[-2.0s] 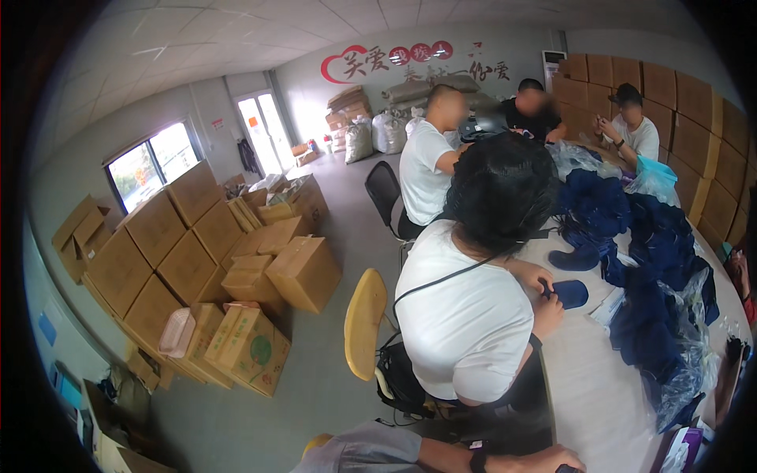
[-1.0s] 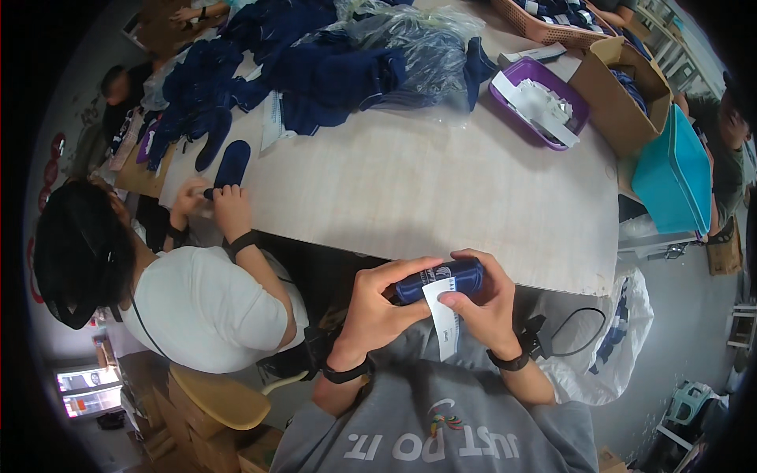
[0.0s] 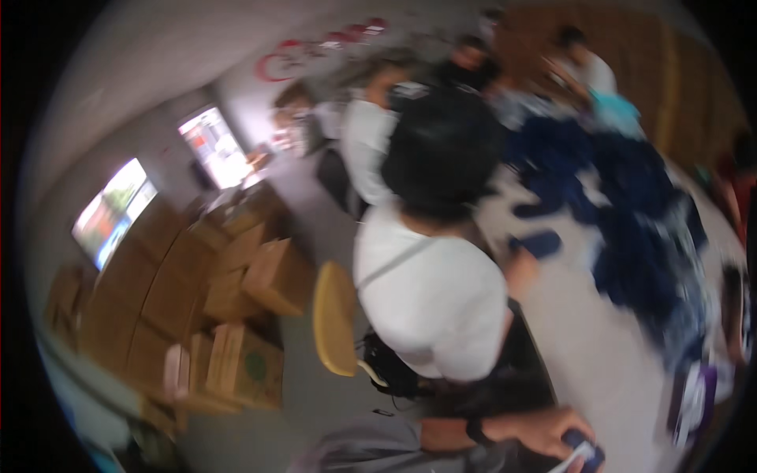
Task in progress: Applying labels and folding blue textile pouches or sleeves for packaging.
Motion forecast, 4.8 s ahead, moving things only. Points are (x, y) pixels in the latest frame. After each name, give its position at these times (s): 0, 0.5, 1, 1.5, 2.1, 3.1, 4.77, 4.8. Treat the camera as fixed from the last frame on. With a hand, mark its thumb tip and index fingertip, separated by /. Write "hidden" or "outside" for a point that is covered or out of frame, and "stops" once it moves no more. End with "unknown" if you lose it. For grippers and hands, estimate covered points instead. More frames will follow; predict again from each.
rolled navy sock bundle: (583, 448) (569, 408) (570, 415) (569, 415) (570, 419) (570, 446) (571, 460) (571, 461)
white paper label band with blue print: (574, 459) hidden hidden hidden hidden (556, 461) (583, 435) (584, 434)
left hand: (571, 453)/(590, 439) (574, 439)/(591, 418) (573, 445)/(589, 426) (573, 440)/(586, 424) (572, 444)/(582, 433) (562, 451)/(577, 438) outside/(592, 444) outside/(592, 445)
right hand: (579, 453)/(591, 445) (584, 430)/(599, 417) (582, 434)/(596, 421) (583, 436)/(594, 424) (584, 437)/(592, 425) (562, 454)/(582, 444) (554, 467)/(557, 461) (553, 468)/(557, 461)

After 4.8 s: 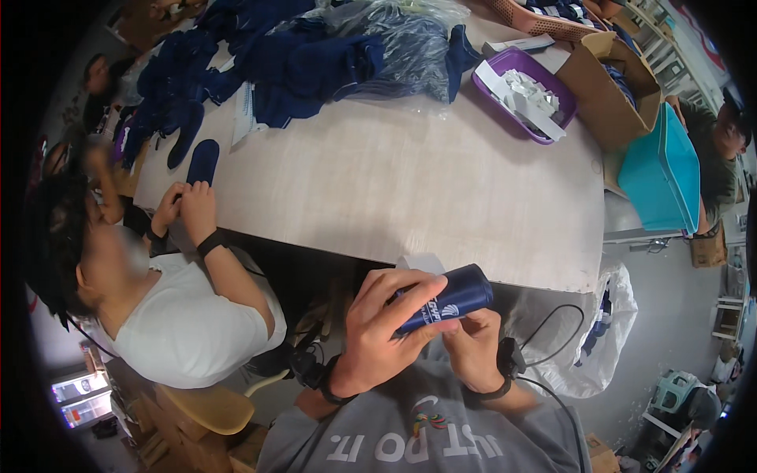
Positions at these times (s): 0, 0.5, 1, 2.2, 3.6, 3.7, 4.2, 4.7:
rolled navy sock bundle: (444, 302) (437, 326) (430, 325) (437, 323) (414, 312) (409, 315) (423, 316) (423, 320)
white paper label band with blue print: (422, 265) (439, 259) (426, 271) (417, 350) (420, 321) (414, 329) (412, 334) (424, 334)
left hand: (455, 323)/(439, 277) (445, 345)/(441, 307) (431, 335)/(435, 312) (414, 333)/(432, 321) (422, 315)/(429, 288) (417, 313)/(424, 293) (405, 318)/(413, 318) (412, 321)/(425, 313)
right hand: (439, 318)/(434, 308) (444, 346)/(437, 306) (429, 354)/(434, 325) (426, 346)/(418, 318) (434, 305)/(444, 286) (431, 303)/(442, 289) (430, 308)/(437, 299) (431, 314)/(437, 297)

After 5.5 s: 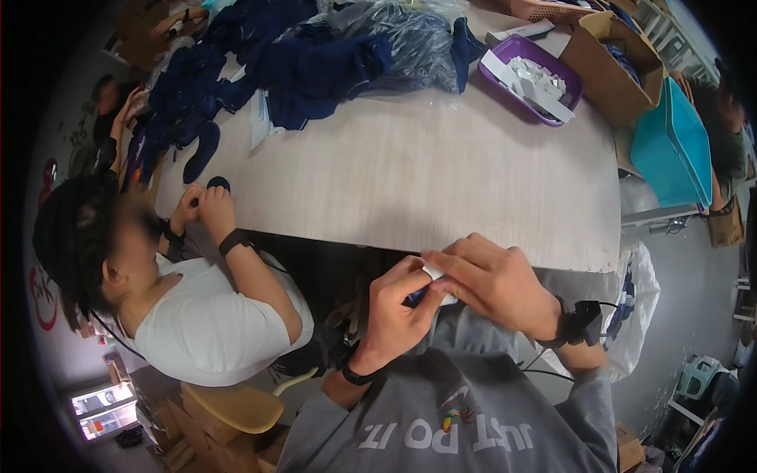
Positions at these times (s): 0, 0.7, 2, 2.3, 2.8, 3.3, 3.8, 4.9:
rolled navy sock bundle: (428, 292) (449, 315) (436, 323) (432, 319) (431, 277) (438, 278) (446, 293) (445, 323)
white paper label band with blue print: (439, 281) (450, 312) (435, 316) (432, 308) (426, 267) (441, 278) (443, 292) (450, 322)
small white backing paper scrap: hidden hidden (432, 282) (564, 66) hidden hidden hidden hidden
left hand: (441, 282)/(440, 273) (451, 303)/(449, 299) (437, 314)/(436, 308) (434, 308)/(431, 304) (429, 265)/(431, 259) (444, 279)/(447, 261) (433, 309)/(452, 297) (445, 334)/(470, 324)
right hand: (440, 283)/(435, 253) (450, 292)/(445, 286) (446, 281)/(446, 276) (568, 74)/(567, 70) (503, 185)/(498, 164) (458, 274)/(468, 260) (458, 289)/(476, 278) (467, 338)/(471, 321)

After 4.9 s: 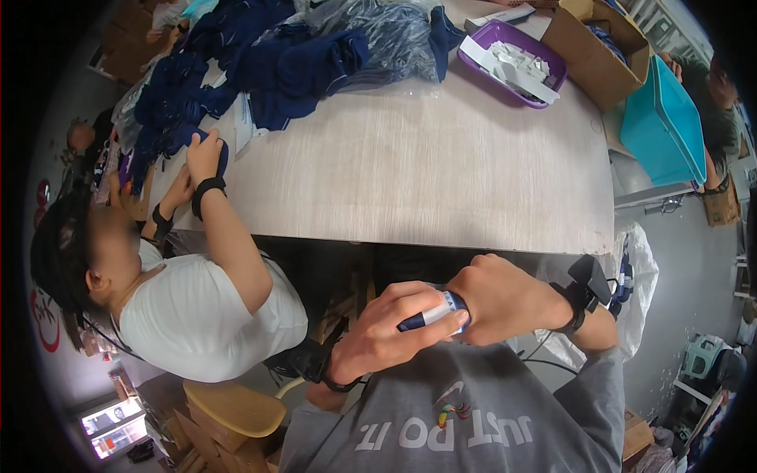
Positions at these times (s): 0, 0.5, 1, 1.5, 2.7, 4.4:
rolled navy sock bundle: (438, 313) (446, 301) (478, 293) (490, 280) (538, 282) hidden
white paper label band with blue print: (442, 312) (452, 299) (475, 292) (494, 280) (550, 285) hidden
long white paper strip: (522, 79) (522, 79) (522, 79) (522, 79) (522, 79) (494, 59)
left hand: (438, 325)/(462, 313) (460, 335)/(440, 281) (444, 269)/(452, 272) (476, 276)/(469, 264) (461, 246)/(467, 211) (387, 202)/(384, 198)
right hand: (461, 328)/(465, 310) (471, 321)/(480, 294) (473, 322)/(461, 273) (481, 298)/(487, 279) (529, 298)/(527, 266) (498, 54)/(513, 44)

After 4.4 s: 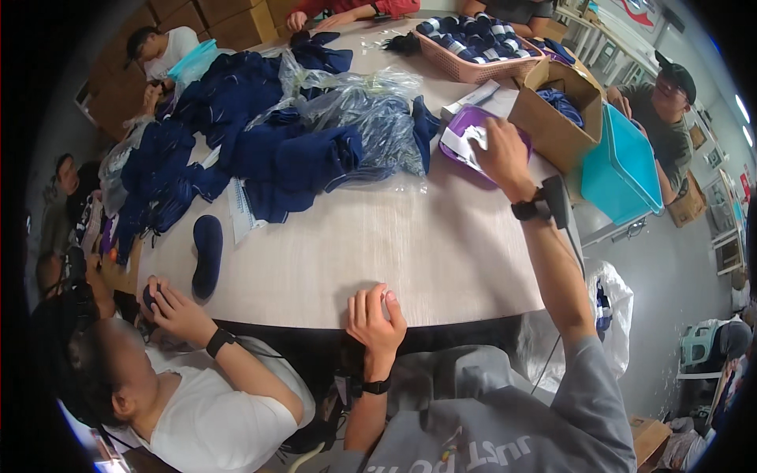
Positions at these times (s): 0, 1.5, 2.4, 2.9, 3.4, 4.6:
long white paper strip: (470, 148) (488, 142) (485, 139) (483, 137) (525, 157) (525, 157)
right hand: (472, 140)/(484, 128) (484, 146)/(479, 125) (488, 145)/(489, 142) (481, 141)/(493, 138) (498, 120)/(495, 113) (471, 110)/(465, 108)

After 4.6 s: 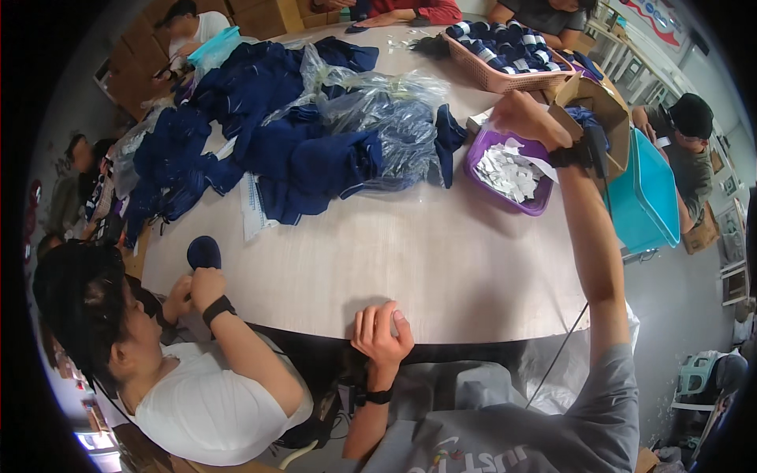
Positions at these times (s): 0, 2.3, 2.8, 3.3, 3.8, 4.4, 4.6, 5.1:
flat navy sock: hidden (360, 257) (365, 263) (365, 263) (414, 280) stops
flat navy sock: hidden (524, 316) (464, 296) (464, 286) (471, 279) (488, 295) (482, 296) (481, 296)
left hand: (392, 311)/(391, 306) (418, 300)/(407, 279) (483, 354)/(484, 339) (419, 320)/(399, 292) (456, 351)/(438, 312) (447, 351)/(432, 311) (468, 361)/(477, 337) (470, 349)/(480, 340)
right hand: (495, 123)/(488, 120) (560, 263)/(558, 229) (451, 298)/(450, 261) (450, 262)/(450, 224) (394, 273)/(386, 235) (460, 313)/(467, 266) (479, 268)/(485, 234) (483, 251)/(494, 237)

